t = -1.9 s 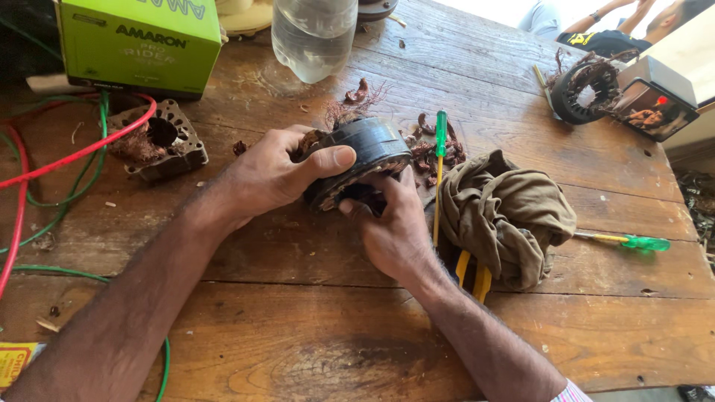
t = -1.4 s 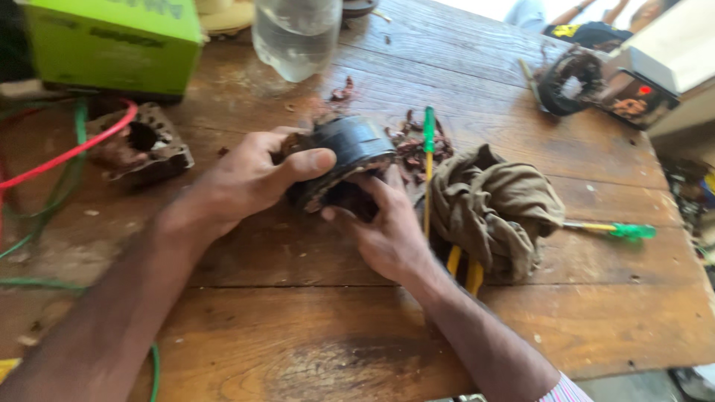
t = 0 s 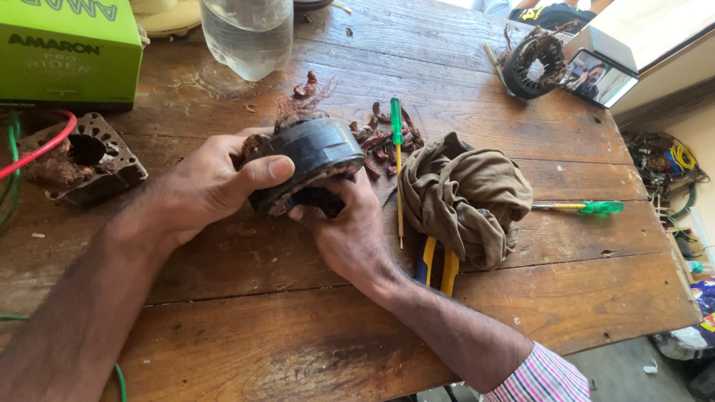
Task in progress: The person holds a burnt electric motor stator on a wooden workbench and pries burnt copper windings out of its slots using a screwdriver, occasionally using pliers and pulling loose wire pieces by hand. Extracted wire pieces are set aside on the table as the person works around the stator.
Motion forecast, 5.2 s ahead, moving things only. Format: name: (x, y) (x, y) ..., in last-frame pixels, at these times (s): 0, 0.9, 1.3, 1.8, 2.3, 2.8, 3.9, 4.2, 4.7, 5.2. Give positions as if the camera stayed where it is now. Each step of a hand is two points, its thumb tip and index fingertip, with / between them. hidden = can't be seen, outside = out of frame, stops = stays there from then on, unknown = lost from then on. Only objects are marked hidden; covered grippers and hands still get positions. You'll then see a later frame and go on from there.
black round motor stator with burnt copper windings: (305, 162) (300, 160) (299, 161) (309, 161) (306, 160) (310, 152) (299, 156) (299, 159) (304, 158) (254, 219)
left hand: (284, 170)/(293, 171) (274, 167)/(290, 173) (272, 166)/(291, 168) (291, 163)/(293, 177) (280, 159)/(295, 154) (308, 203)/(291, 122) (279, 194)/(269, 112) (279, 194)/(273, 123) (296, 173)/(288, 111) (276, 146)/(280, 141)
right hand: (292, 210)/(297, 186) (280, 220)/(300, 174) (275, 222)/(294, 180) (282, 223)/(302, 198) (303, 215)/(309, 196) (341, 203)/(329, 171) (401, 159)/(405, 154) (377, 176)/(383, 147) (357, 208)/(362, 141) (306, 276)/(288, 257)

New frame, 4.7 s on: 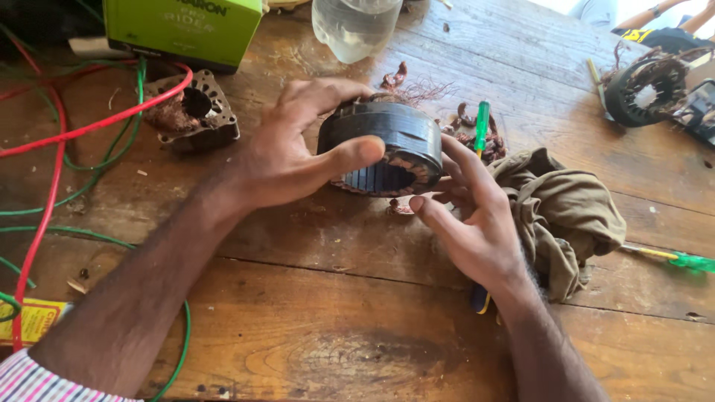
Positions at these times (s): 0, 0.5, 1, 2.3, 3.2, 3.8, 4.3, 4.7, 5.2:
black round motor stator with burnt copper windings: (380, 145) (324, 195) (350, 212) (346, 207) (370, 179) (367, 183) (370, 177) (373, 181) (376, 182)
green-handled screwdriver with thick yellow shaft: (673, 258) (673, 258) (673, 258) (659, 260) (471, 270) (410, 283) (477, 262) (496, 238) (503, 202)
left hand: (371, 158)/(371, 97) (362, 128)/(358, 125) (385, 112)/(390, 129) (363, 237)/(355, 217) (386, 241)/(379, 189) (359, 250)/(378, 170) (384, 232)/(374, 176) (387, 231)/(376, 177) (393, 234)/(381, 176)
right hand: (419, 205)/(438, 139) (358, 262)/(350, 239) (476, 172)/(480, 161) (659, 267)/(667, 252) (477, 304)/(462, 261) (413, 308)/(420, 270) (493, 293)/(480, 250) (504, 257)/(488, 231) (507, 195)/(497, 197)

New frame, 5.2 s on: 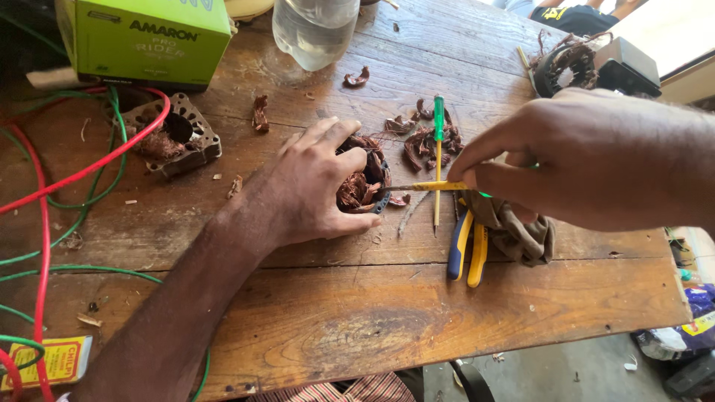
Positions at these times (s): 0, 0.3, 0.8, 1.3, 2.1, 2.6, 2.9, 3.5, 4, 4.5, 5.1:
green-handled screwdriver with thick yellow shaft: (469, 186) (443, 222) (422, 248) (436, 248) (421, 235) (399, 220) (393, 210) (505, 210) (564, 197) stops
left hand: (374, 224)/(355, 173) (373, 228)/(357, 176) (358, 240)/(352, 168) (345, 236)/(345, 189) (338, 239)/(338, 190) (344, 231)/(352, 169) (344, 232)/(345, 175) (369, 190)/(361, 155) (372, 178)/(355, 170) (357, 197)/(352, 177) (350, 189)/(345, 171)
right hand: (471, 179)/(461, 181) (473, 258)/(447, 213) (414, 269)/(423, 227) (436, 267)/(421, 243) (421, 256)/(417, 225) (389, 239)/(397, 206) (386, 226)/(390, 199) (497, 228)/(500, 212) (554, 185)/(563, 172) (363, 181)/(358, 165) (347, 199)/(357, 182)

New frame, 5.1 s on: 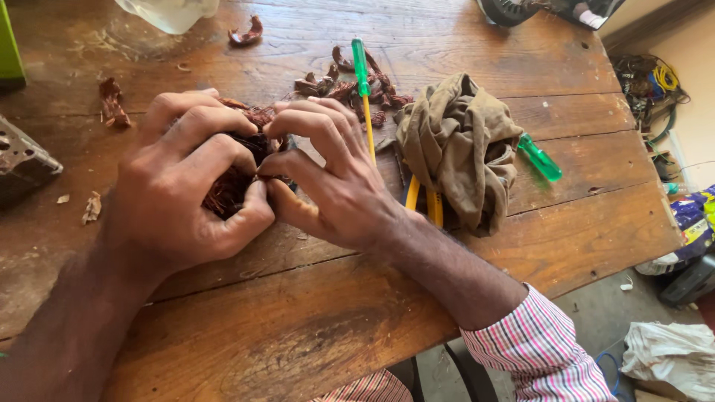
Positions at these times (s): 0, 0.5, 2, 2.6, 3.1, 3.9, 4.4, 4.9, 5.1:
yellow and blue handled pliers: (423, 197) (423, 197) (423, 197) (423, 197) (423, 197) (423, 197) (423, 174) (390, 230) (337, 267)
crumpled olive-brown cloth: (458, 150) (458, 150) (458, 150) (458, 150) (458, 150) (510, 167) (528, 178) stops
left hand: (260, 182)/(246, 160) (262, 190)/(246, 151) (269, 190)/(256, 170) (273, 183)/(261, 171) (266, 180)/(257, 172) (275, 174)/(258, 161) (274, 174)/(254, 163) (284, 224)/(262, 167) (287, 222)/(267, 169)
right hand: (268, 191)/(273, 170) (273, 193)/(268, 167) (281, 190)/(272, 109) (289, 177)/(272, 106) (285, 179)/(269, 105) (546, 134)/(560, 95) (399, 200)/(426, 191) (414, 297)/(395, 258) (395, 342)/(355, 290)

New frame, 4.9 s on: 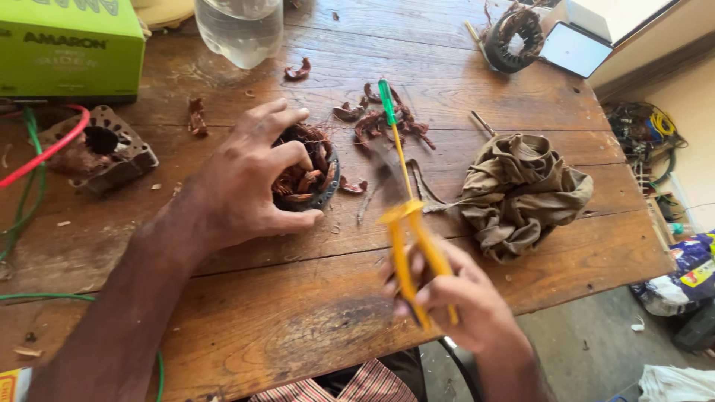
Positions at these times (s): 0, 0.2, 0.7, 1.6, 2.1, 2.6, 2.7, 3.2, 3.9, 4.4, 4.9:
black round motor stator with burnt copper windings: (298, 168) (301, 169) (299, 171) (303, 169) (300, 162) (294, 175) (295, 175) (292, 169) (292, 169) (287, 163) (280, 159)
yellow and blue handled pliers: (409, 229) (366, 254) (371, 242) (373, 227) (390, 235) (431, 188) (427, 188) (423, 189) stops
long burnt copper winding piece: hidden hidden hidden hidden hidden hidden hidden hidden hidden (303, 133) (305, 106)
left hand: (316, 225)/(300, 176) (318, 223)/(304, 178) (315, 217)/(313, 179) (319, 222)/(311, 157) (330, 199)/(319, 172) (312, 177)/(312, 186) (311, 176)/(308, 189) (295, 131)/(290, 148) (282, 138)/(278, 108) (271, 226)/(268, 107) (290, 217)/(261, 103)
right hand: (426, 294)/(410, 260) (410, 327)/(376, 282) (425, 295)/(369, 247) (386, 274)/(389, 239) (407, 286)/(402, 252) (425, 218)/(440, 194) (420, 217)/(436, 193) (412, 208)/(432, 196) (414, 211)/(429, 198) (329, 230)/(348, 162) (319, 189)/(321, 136)

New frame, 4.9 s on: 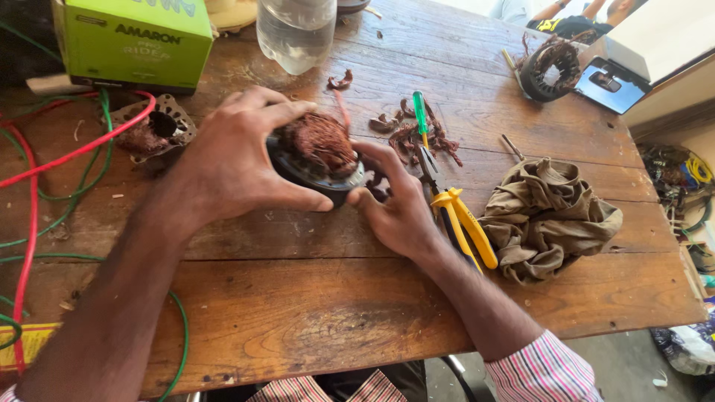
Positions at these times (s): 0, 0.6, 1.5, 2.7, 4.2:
black round motor stator with burnt copper windings: (316, 159) (353, 135) (367, 117) (346, 145) (355, 149)
green-handled screwdriver with thin yellow shaft: (425, 140) (425, 140) (425, 140) (430, 119) (505, 148)
long burnt copper winding piece: (343, 112) (363, 89) hidden hidden (441, 112)
left hand: (318, 215)/(303, 106) (388, 165)/(319, 82) (404, 119)/(361, 61) (372, 144)/(352, 110) (360, 210)/(364, 139)
right hand: (347, 192)/(355, 142) (385, 176)/(391, 122) (407, 139)/(404, 103) (407, 152)/(421, 118) (497, 180)/(509, 149)

